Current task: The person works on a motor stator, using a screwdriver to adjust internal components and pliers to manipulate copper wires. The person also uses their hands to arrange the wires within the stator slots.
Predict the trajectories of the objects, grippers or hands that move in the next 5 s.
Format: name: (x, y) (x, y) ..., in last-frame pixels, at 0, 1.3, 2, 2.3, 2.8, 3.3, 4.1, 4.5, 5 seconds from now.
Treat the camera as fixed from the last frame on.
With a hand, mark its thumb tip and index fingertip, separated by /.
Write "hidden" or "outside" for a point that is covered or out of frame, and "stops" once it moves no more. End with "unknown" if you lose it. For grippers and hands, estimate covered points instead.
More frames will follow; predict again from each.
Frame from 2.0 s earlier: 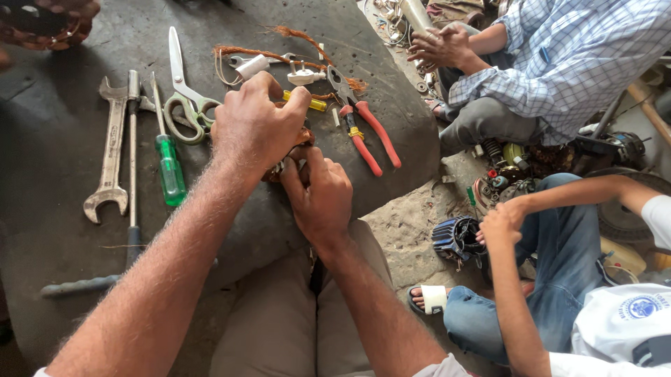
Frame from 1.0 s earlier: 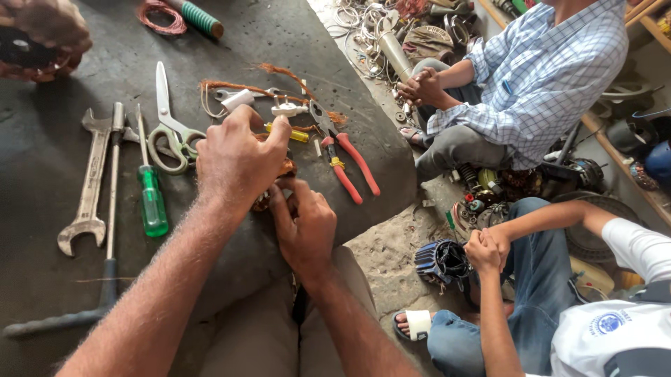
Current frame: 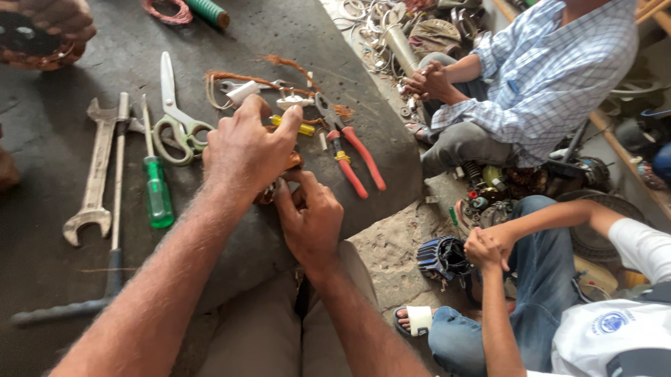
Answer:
left hand: (298, 113)/(263, 110) (303, 118)/(265, 99) (289, 113)/(254, 100) (290, 114)/(256, 101) (294, 113)/(264, 109) (293, 115)/(265, 114) (297, 116)/(269, 116) stops

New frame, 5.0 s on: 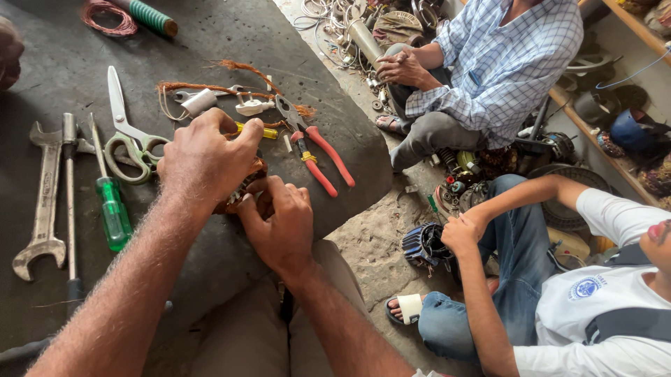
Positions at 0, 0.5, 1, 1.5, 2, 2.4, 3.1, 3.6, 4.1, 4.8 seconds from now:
left hand: (258, 128)/(230, 132) (259, 129)/(233, 135) (256, 127)/(230, 132) (261, 125)/(232, 134) (258, 124)/(235, 135) (268, 129)/(241, 138) (267, 128)/(242, 139) (267, 127)/(242, 139) (266, 127)/(240, 136) (271, 130)/(246, 138)
right hand: (245, 196)/(252, 193) (244, 195)/(252, 190) (244, 197)/(252, 194) (250, 197)/(260, 208) (245, 199)/(254, 193) (247, 195)/(253, 193) (249, 193)/(255, 188) stops

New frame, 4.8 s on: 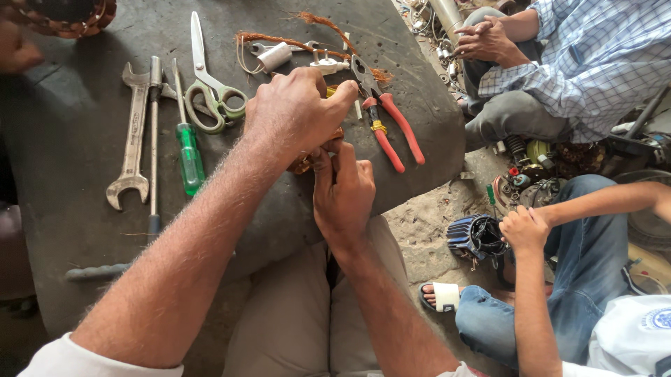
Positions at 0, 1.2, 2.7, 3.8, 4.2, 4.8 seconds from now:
copper-wound motor stator: (315, 150) (306, 146) (312, 143) (303, 141) stops
left hand: (351, 89)/(319, 95) (340, 82)/(314, 92) (330, 78)/(309, 78) (320, 75)/(298, 78) (315, 74)/(295, 64) (327, 74)/(296, 61)
right hand: (315, 149)/(322, 147) (314, 150)/(320, 143) (313, 153)/(320, 146) (310, 141)/(314, 136) (306, 141)/(311, 136) (317, 153)/(321, 142)

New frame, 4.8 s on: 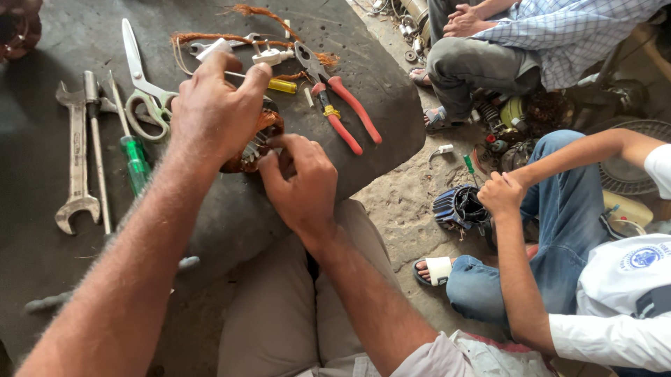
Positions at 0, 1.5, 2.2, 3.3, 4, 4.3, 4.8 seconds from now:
copper-wound motor stator: (254, 140) (266, 147) (275, 145) (260, 140) stops
left hand: (265, 71)/(236, 62) (299, 88)/(268, 70) (298, 80)/(258, 53) (274, 70)/(238, 57) (269, 70)/(241, 63) (263, 71)/(243, 63) (258, 72)/(235, 51)

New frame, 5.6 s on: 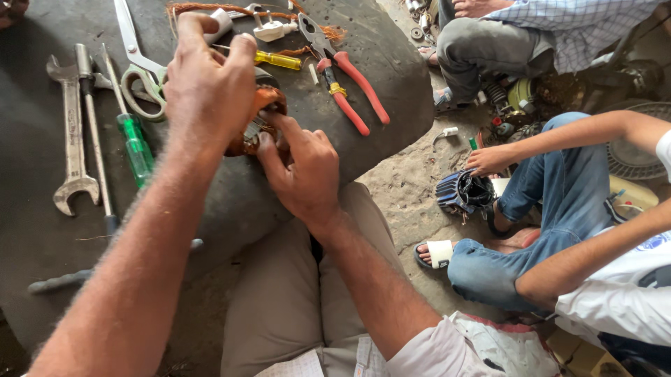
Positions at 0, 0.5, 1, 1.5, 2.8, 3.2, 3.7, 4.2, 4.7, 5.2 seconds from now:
left hand: (242, 39)/(214, 26) (249, 40)/(221, 31) (250, 42)/(224, 32) (250, 43)/(225, 35) (250, 47)/(229, 27) (253, 49)/(233, 29) (251, 48)/(234, 27) (249, 46)/(233, 34) (247, 42)/(226, 33) (252, 38)/(222, 24)

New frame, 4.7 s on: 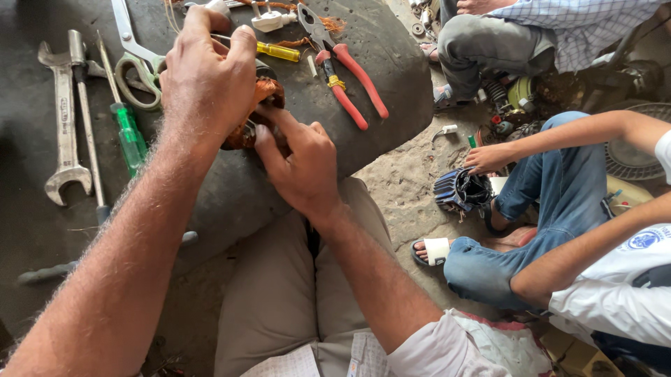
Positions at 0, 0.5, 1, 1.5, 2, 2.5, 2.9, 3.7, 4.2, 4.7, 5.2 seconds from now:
yellow-handled screwdriver: (259, 47) (259, 47) (259, 47) (259, 47) (259, 47) (259, 47) (277, 52) (305, 92) (296, 107) (330, 133) (271, 133)
left hand: (244, 32)/(223, 22) (249, 28)/(218, 13) (256, 35)/(235, 39) (261, 38)/(239, 41) (264, 37)/(247, 48) (268, 36)/(248, 48) (265, 33)/(245, 49) (260, 26)/(243, 47) (261, 24)/(247, 53) (273, 34)/(255, 54) (271, 37)/(252, 57)
right hand: (261, 129)/(258, 108) (268, 127)/(272, 114) (264, 126)/(275, 122) (260, 132)/(260, 117) (259, 126)/(270, 126) (272, 124)/(294, 109) (311, 44)/(297, 48) (324, 90)/(324, 77) (308, 123)/(308, 95) (353, 130)/(340, 116) (268, 131)/(269, 119)

